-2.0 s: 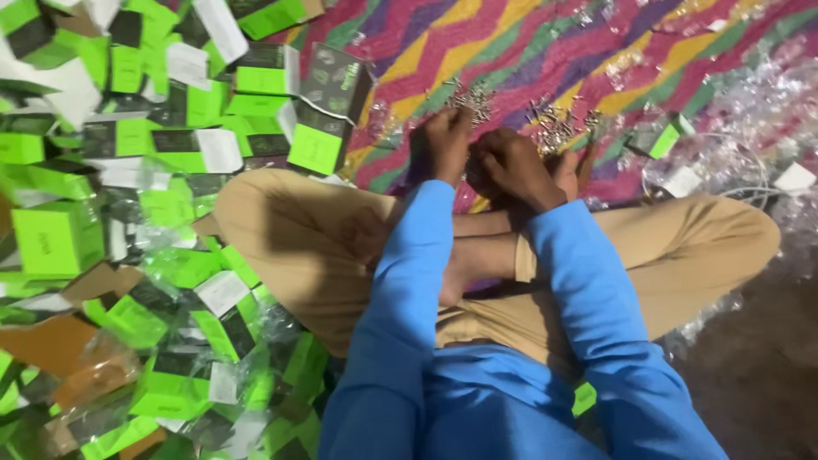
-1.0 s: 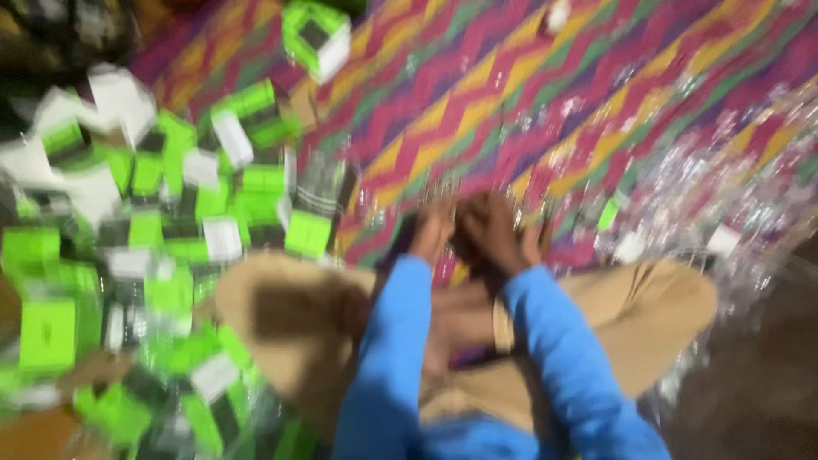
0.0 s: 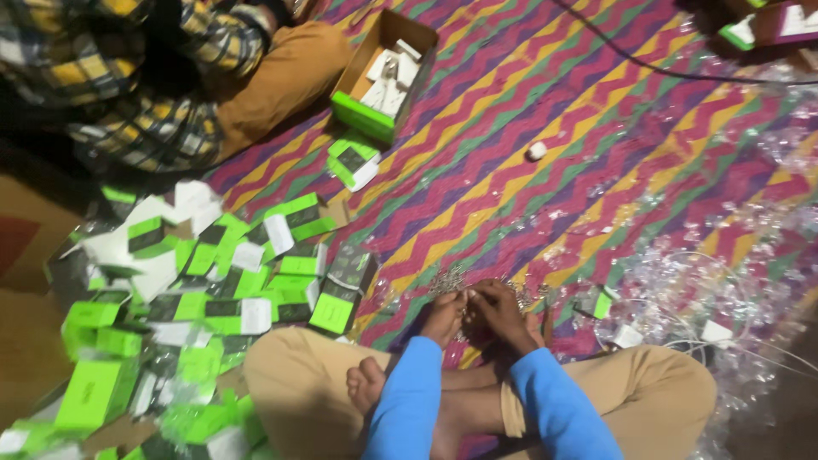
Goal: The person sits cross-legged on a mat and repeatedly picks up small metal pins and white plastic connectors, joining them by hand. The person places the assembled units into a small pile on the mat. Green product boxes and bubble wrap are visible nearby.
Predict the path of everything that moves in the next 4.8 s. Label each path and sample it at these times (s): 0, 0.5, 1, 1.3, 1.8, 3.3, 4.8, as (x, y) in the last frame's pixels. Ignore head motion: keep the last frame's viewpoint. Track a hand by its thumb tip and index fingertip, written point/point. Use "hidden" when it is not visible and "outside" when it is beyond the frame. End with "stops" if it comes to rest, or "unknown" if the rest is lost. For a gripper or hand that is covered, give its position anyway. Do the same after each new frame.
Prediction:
small metal pin: (465, 294) (469, 296) (473, 311) (470, 314) (466, 318) hidden hidden
left hand: (471, 286)/(479, 287) (472, 292)/(480, 292) (468, 316)/(469, 314) (465, 317)/(463, 319) (460, 320)/(461, 320) (473, 295)/(474, 295) (464, 309)/(458, 314)
right hand: (470, 294)/(467, 285) (473, 297)/(472, 291) (482, 309)/(477, 304) (471, 315)/(469, 310) (477, 308)/(472, 303) (467, 290)/(466, 288) (470, 313)/(467, 307)

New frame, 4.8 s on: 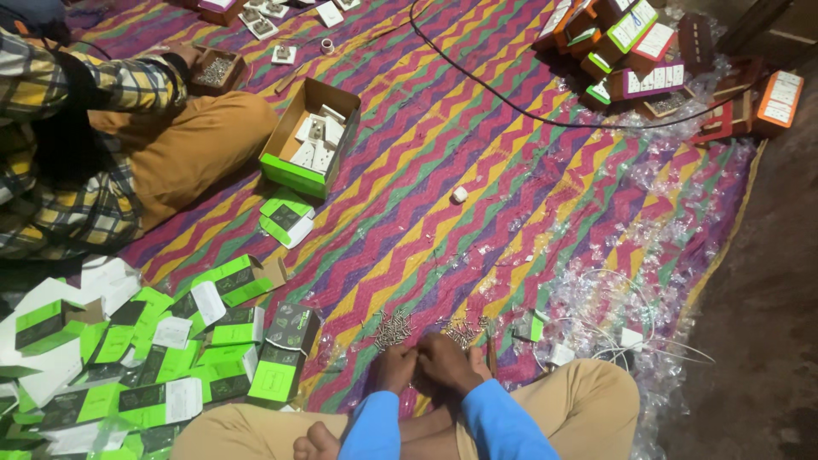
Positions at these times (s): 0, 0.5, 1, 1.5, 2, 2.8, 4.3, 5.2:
left hand: (415, 352)/(411, 359) (414, 351)/(409, 358) (407, 343)/(404, 357) (403, 334)/(405, 345) (408, 336)/(416, 327) (416, 334)/(421, 333) (411, 345)/(410, 348) (414, 340)/(419, 338)
right hand: (422, 355)/(419, 349) (418, 356)/(417, 354) (415, 357)/(414, 349) (417, 347)/(420, 344) (412, 352)/(409, 340) (421, 334)/(422, 333) (421, 348)/(419, 345) (410, 346)/(409, 332)

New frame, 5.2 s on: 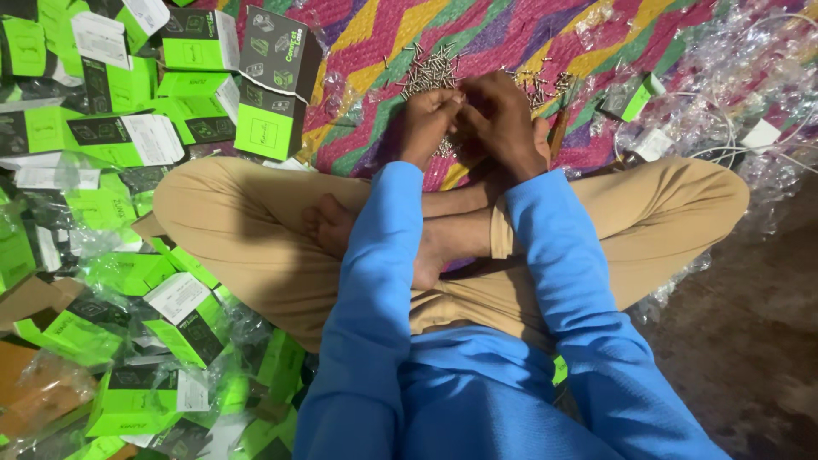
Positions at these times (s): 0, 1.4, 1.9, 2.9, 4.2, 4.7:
left hand: (465, 94)/(472, 92) (472, 105)/(459, 113) (466, 115)/(454, 117) (462, 103)/(456, 107) (464, 88)/(450, 121) (460, 73)/(461, 102)
right hand: (460, 105)/(462, 84) (480, 100)/(472, 84) (476, 113)/(471, 110) (466, 99)/(470, 110) (461, 98)/(464, 99) (465, 95)/(468, 99)

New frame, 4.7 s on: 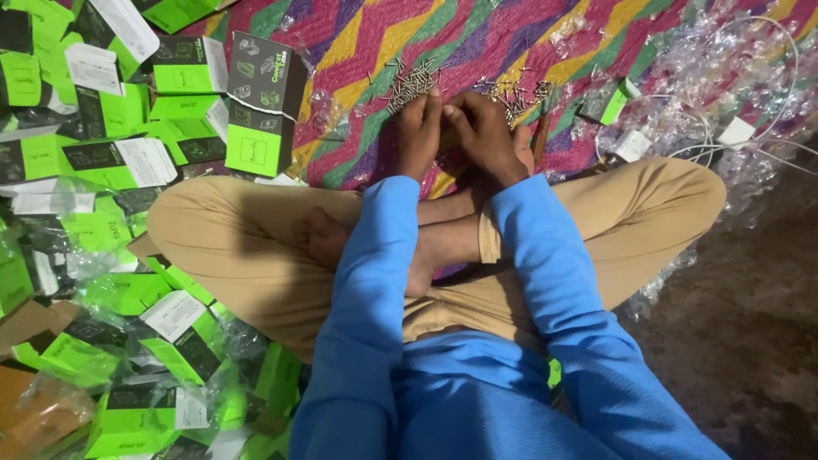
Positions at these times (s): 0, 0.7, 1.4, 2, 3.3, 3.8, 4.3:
small metal pin: hidden (479, 88) (455, 104) (447, 107) (443, 113) (422, 100) hidden
left hand: (439, 82)/(443, 109) (426, 87)/(422, 128) (456, 103)/(462, 114) (446, 92)/(454, 115) (435, 102)/(432, 124) (419, 87)/(440, 104) (450, 97)/(464, 95)
right hand: (445, 103)/(449, 106) (487, 94)/(487, 86) (453, 102)/(450, 90) (450, 105)/(450, 99) (443, 113)/(443, 117) (439, 122)/(438, 99) (444, 107)/(441, 94)

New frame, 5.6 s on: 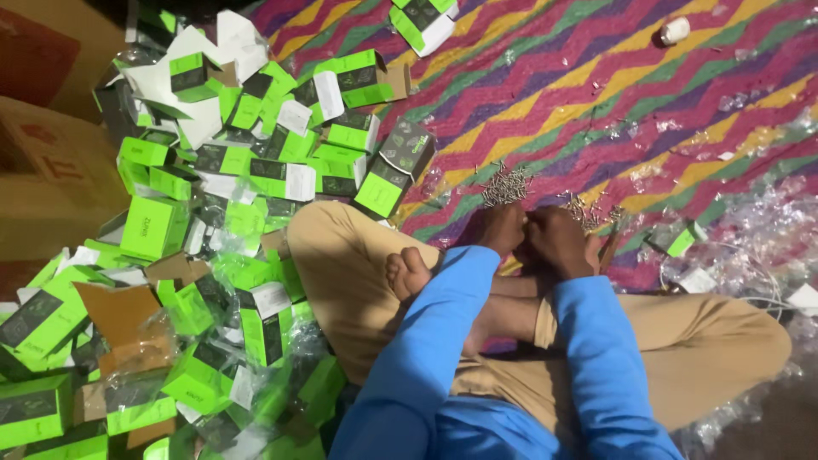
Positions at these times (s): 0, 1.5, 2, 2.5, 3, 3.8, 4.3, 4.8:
small metal pin: hidden hidden (534, 204) (527, 217) (527, 220) (523, 202) hidden hidden
left hand: (525, 219)/(527, 215) (524, 184)/(532, 199) (539, 202)/(547, 204) (525, 218)/(526, 214) (520, 224)/(522, 220) (525, 197)/(533, 187) (543, 203)/(544, 209) (530, 211)/(530, 212)
right hand: (528, 220)/(526, 215) (516, 217)/(522, 201) (534, 199)/(533, 192) (538, 216)/(536, 210) (537, 218)/(531, 212) (518, 215)/(521, 204) (532, 208)/(535, 202) (538, 215)/(534, 207)

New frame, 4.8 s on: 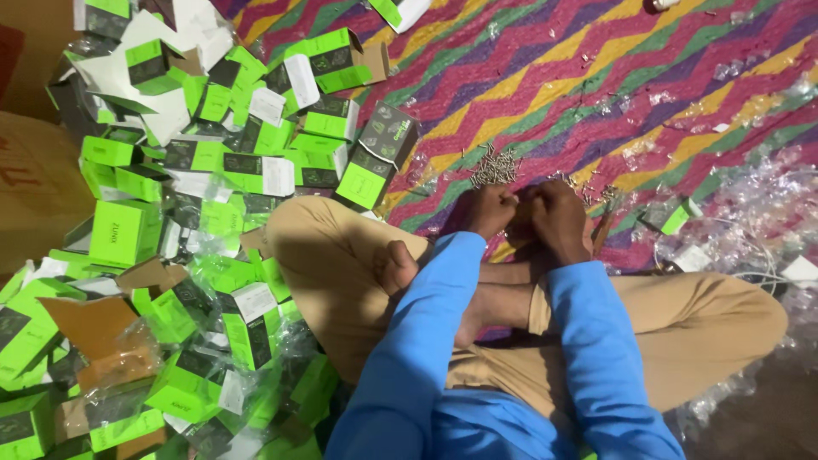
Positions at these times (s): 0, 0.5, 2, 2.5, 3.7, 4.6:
left hand: (520, 195)/(520, 195) (520, 193)/(517, 195) (520, 181)/(530, 185) (530, 187)/(536, 191) (512, 209)/(511, 212) (508, 189)/(504, 199)

